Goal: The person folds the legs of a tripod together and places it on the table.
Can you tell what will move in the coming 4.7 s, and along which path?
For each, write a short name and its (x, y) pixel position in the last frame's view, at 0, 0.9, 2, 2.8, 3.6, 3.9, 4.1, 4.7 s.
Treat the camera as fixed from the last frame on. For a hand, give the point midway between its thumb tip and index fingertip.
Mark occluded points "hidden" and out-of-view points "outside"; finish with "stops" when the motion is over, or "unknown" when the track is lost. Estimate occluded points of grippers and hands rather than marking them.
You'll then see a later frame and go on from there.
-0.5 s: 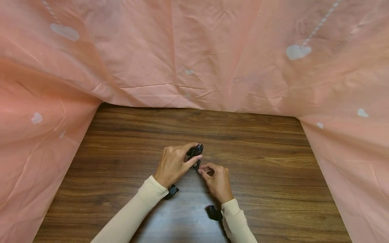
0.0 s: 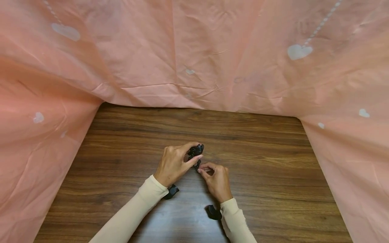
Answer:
left hand: (204, 151) (204, 148) (199, 150) (189, 145) (184, 147) (181, 149) (179, 151) (177, 156)
right hand: (202, 169) (207, 168) (216, 164) (209, 162) (211, 163) (215, 163) (217, 163) (218, 164)

